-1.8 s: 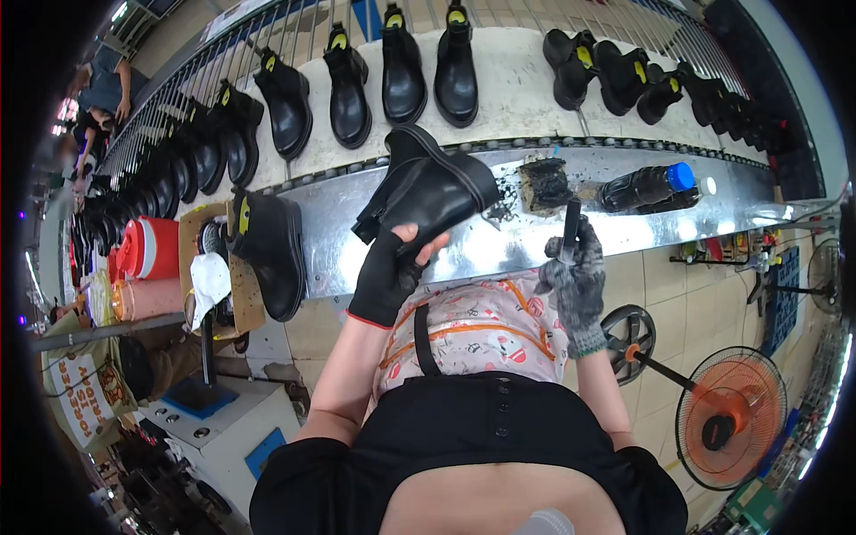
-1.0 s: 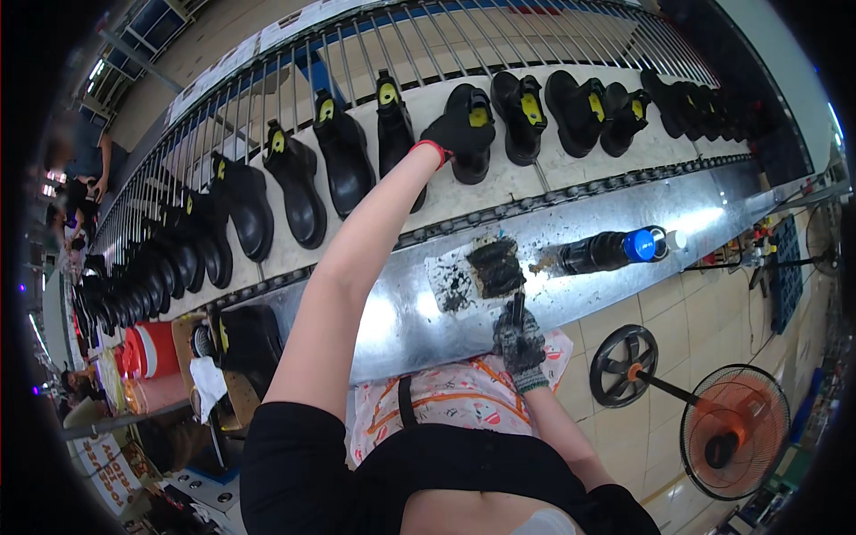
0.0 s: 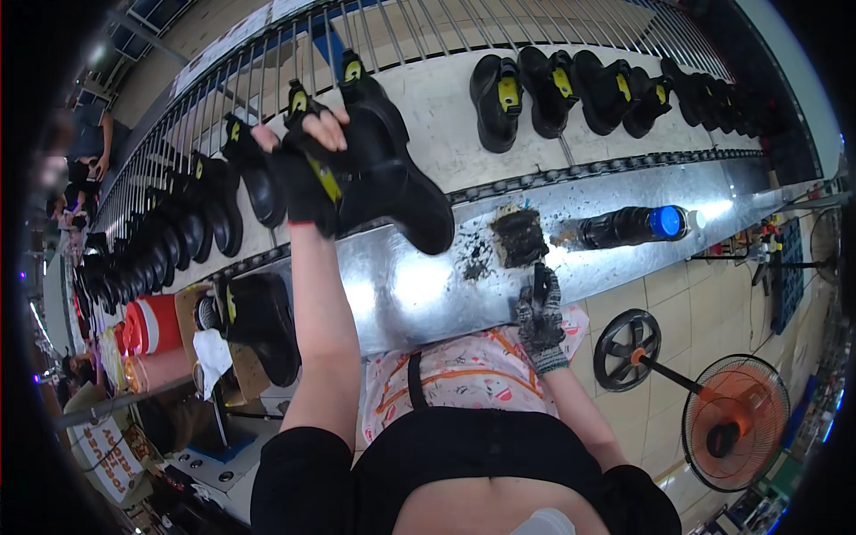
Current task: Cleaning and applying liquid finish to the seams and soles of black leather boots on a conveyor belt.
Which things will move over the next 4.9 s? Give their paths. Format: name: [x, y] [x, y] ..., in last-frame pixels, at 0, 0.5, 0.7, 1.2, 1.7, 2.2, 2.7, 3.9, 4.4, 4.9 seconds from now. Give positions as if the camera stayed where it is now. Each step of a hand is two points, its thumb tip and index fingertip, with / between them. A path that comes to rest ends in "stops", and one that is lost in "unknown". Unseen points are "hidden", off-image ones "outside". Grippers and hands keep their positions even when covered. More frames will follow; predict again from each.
pen-shaped finish applicator: [539, 286] [534, 281] [509, 300] [471, 308] [458, 305] [414, 302] [425, 309] [486, 301] [485, 296] [482, 325]
black leather ankle boot: [381, 185] [382, 298] [385, 304] [383, 305] [375, 307] [342, 286] [337, 276] [366, 256] [386, 291] [419, 294]
left hand: [248, 130]/[321, 150] [282, 311]/[363, 315] [293, 319]/[369, 323] [291, 318]/[366, 318] [278, 309]/[358, 317] [239, 266]/[304, 287] [232, 254]/[289, 269] [298, 215]/[303, 209] [353, 298]/[308, 289] [412, 341]/[398, 304]
right hand: [525, 298]/[541, 270] [532, 309]/[538, 303] [518, 347]/[517, 292] [506, 353]/[467, 324] [495, 348]/[462, 320] [445, 327]/[416, 307] [439, 315]/[425, 303] [541, 270]/[488, 285] [523, 275]/[485, 284] [494, 332]/[482, 316]

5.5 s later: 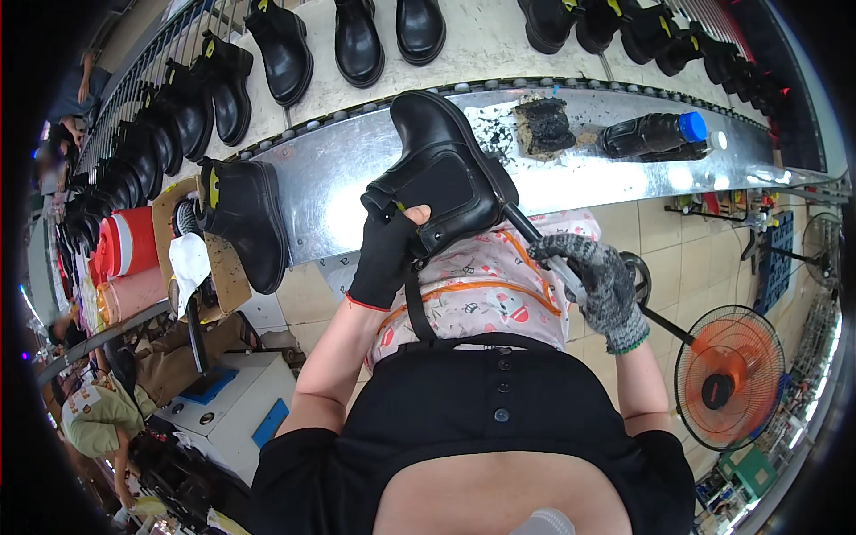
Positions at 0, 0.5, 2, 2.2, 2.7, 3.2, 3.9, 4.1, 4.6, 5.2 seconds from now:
pen-shaped finish applicator: [540, 245] [539, 251] [537, 203] [537, 202] [541, 209] [548, 175] [501, 191] [497, 191] [487, 183] [433, 181]
black leather ankle boot: [441, 179] [436, 158] [503, 6] stops
black leather ankle boot: [420, 27] [420, 27] [424, 12] outside [348, 99] [319, 178] [322, 195] [325, 198] [314, 189] [315, 151]
left hand: [424, 209]/[421, 189] [398, 183]/[411, 172] outside outside [232, 113]/[316, 94] [259, 230]/[351, 185] [268, 254]/[363, 203] [269, 261]/[363, 208] [251, 240]/[351, 197] [212, 140]/[281, 123]
right hand: [560, 266]/[543, 247] [572, 295]/[541, 263] [526, 212]/[524, 197] [530, 207]/[524, 195] [537, 217]/[546, 188] [552, 200]/[556, 194] [539, 249]/[500, 201] [538, 247]/[497, 203] [530, 227]/[496, 192] [457, 186]/[432, 181]

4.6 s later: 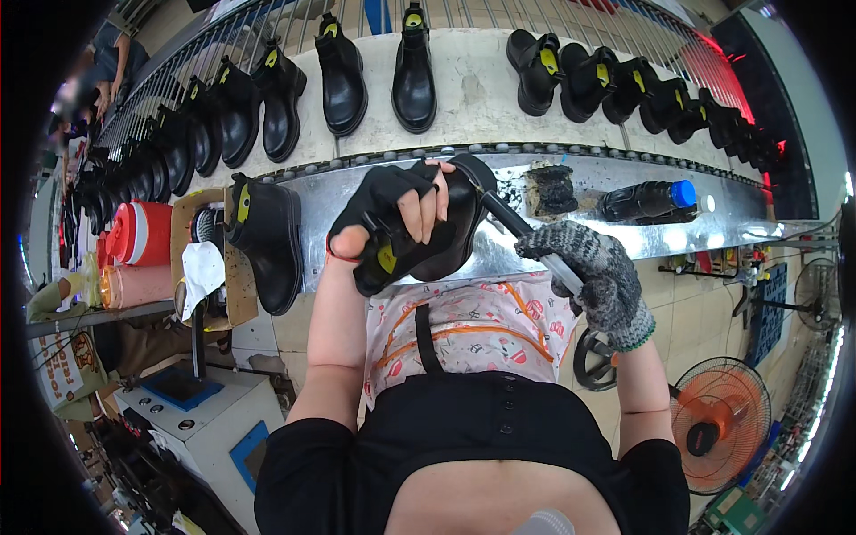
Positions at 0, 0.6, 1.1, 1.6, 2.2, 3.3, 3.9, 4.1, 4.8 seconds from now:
pen-shaped finish applicator: [528, 239] [469, 231] [478, 246] [491, 249] [514, 238] [493, 262] [521, 297] [524, 302] [554, 242]
black leather ankle boot: [428, 225] [375, 188] [375, 186] [389, 183] [398, 190] [431, 231] [438, 229] [438, 225] [432, 190]
left hand: [315, 258]/[404, 236] [263, 152]/[335, 153] [270, 133]/[324, 140] [298, 121]/[331, 125] [362, 160]/[325, 147] [413, 289]/[407, 258] [432, 283]/[424, 255] [430, 271]/[423, 246] [413, 233]/[427, 213]
right hand: [563, 277]/[531, 247] [491, 239]/[466, 232] [488, 254]/[473, 245] [531, 225]/[490, 238] [565, 219]/[517, 226] [500, 268]/[487, 250] [532, 310]/[520, 299] [538, 323]/[524, 306] [538, 269]/[557, 239]

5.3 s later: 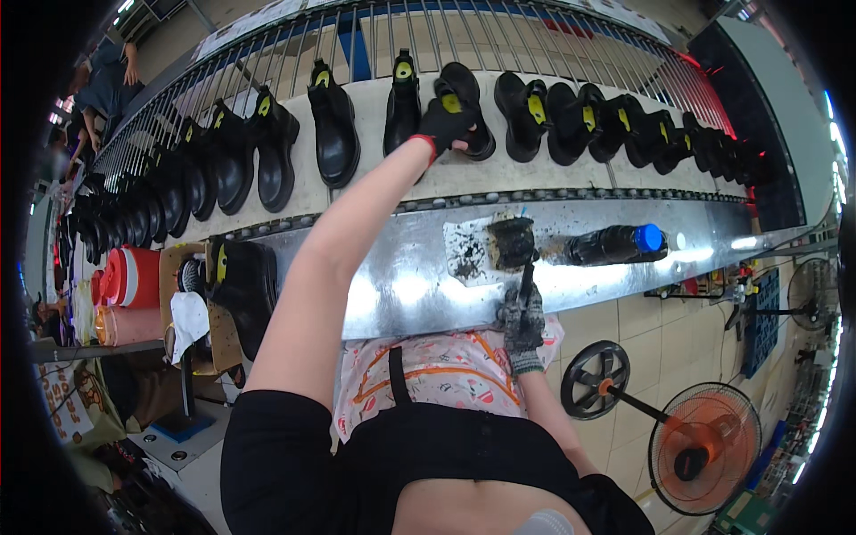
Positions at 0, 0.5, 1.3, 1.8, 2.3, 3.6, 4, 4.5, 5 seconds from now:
pen-shaped finish applicator: [526, 286] [522, 306] [520, 304] [524, 291] [476, 293] [430, 281] [411, 282] [436, 303] [461, 298]
black leather ankle boot: [464, 111] [483, 121] stops
black leather ankle boot: [403, 107] [395, 141] [361, 224] [374, 285] [373, 291] [352, 266] [338, 253] [342, 244] [370, 231]
left hand: [471, 122]/[464, 115] [413, 48]/[406, 64] [262, 168]/[318, 207] [297, 263]/[358, 292] [318, 268]/[368, 291] [264, 223]/[326, 262] [241, 211]/[293, 242] [246, 195]/[296, 220] [298, 172]/[322, 168]
right hand: [513, 302]/[525, 279] [527, 309]/[519, 297] [513, 320]/[527, 294] [523, 310]/[526, 304] [499, 336]/[475, 304] [458, 321]/[433, 291] [430, 296]/[413, 286] [456, 302]/[436, 299] [514, 273]/[459, 286]

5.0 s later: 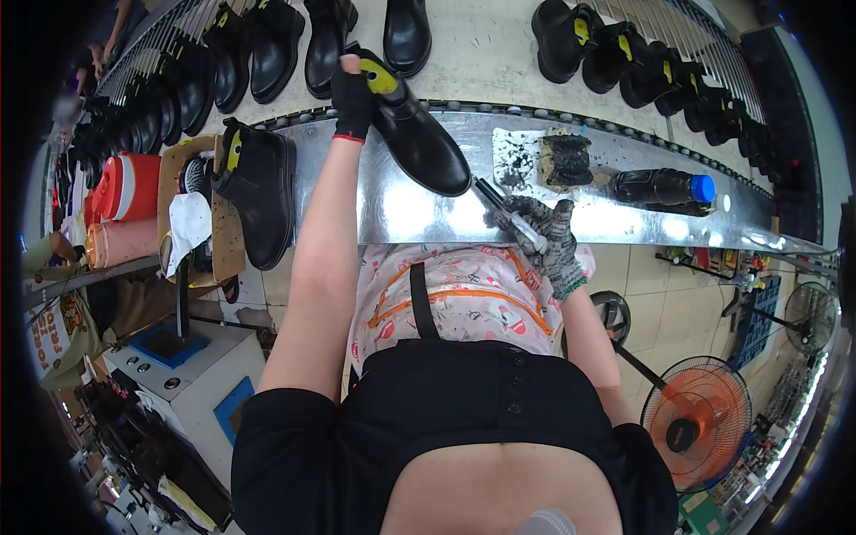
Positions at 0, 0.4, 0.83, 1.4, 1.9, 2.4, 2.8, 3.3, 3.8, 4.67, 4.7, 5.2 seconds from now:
pen-shaped finish applicator: [510, 214] [528, 211] [535, 203] [533, 231] [558, 267] [557, 270] [571, 211] [546, 212] [565, 222] [582, 222] [576, 225] [581, 214]
black leather ankle boot: [412, 131] [413, 138] [424, 164] [463, 195] [476, 195] [487, 170] [506, 98] [505, 28] [542, 33] stops
black leather ankle boot: [257, 189] [257, 189] [257, 189] [257, 189] [257, 189] [257, 189] [257, 189] [257, 189] [246, 196] [385, 172] [384, 172] [417, 146]
left hand: [339, 58]/[364, 59] [362, 72]/[335, 61] [396, 154]/[333, 131] [440, 242]/[432, 205] [459, 228]/[459, 201] [449, 184]/[465, 184] [470, 104]/[479, 108] [555, 44]/[530, 9] [229, 111]/[211, 107] [413, 79]/[382, 73] [405, 70]/[386, 73] [330, 54]/[396, 117]
right hand: [571, 196]/[507, 202] [590, 194]/[530, 195] [590, 188]/[535, 191] [550, 230]/[527, 223] [571, 285]/[553, 268] [565, 301]/[554, 284] [556, 229]/[569, 206] [541, 228]/[544, 211] [553, 221]/[557, 210] [576, 228]/[596, 208] [573, 228]/[592, 208] [574, 231]/[577, 224]

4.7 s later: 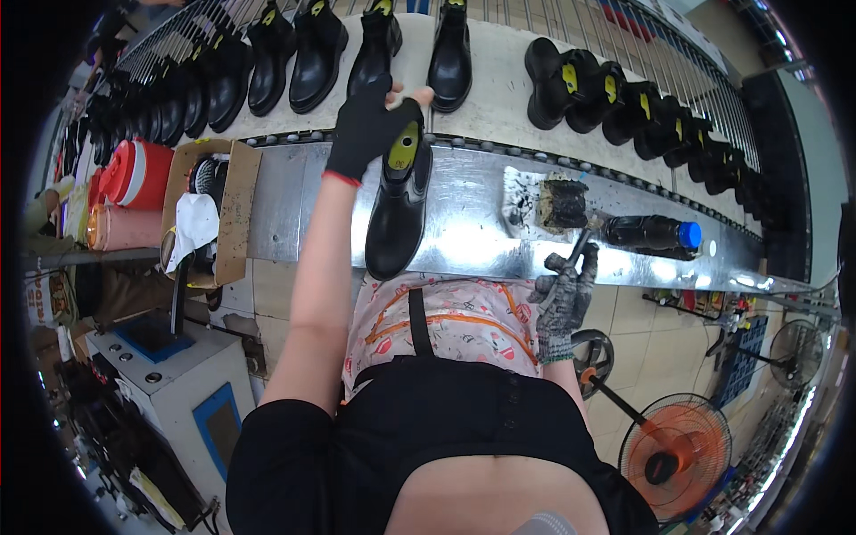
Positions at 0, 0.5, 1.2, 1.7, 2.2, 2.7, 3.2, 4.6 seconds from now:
pen-shaped finish applicator: [568, 263] [574, 254] [552, 239] [557, 231] [506, 219] [486, 233] [493, 245] [520, 237]
black leather ankle boot: [399, 201] [430, 182] [460, 211] [459, 216] [420, 183] [397, 169] [403, 171] [444, 209]
left hand: [426, 103]/[406, 102] [360, 79]/[413, 148] [411, 149]/[442, 225] [415, 158]/[442, 227] [323, 100]/[384, 171] [292, 93]/[346, 132] [294, 87]/[351, 108] [429, 230]/[381, 199]
right hand: [565, 266]/[585, 249] [567, 270]/[570, 263] [565, 288]/[551, 244] [579, 275]/[563, 239] [537, 248]/[507, 226] [516, 238]/[481, 234] [522, 240]/[494, 240] [544, 234]/[519, 230]

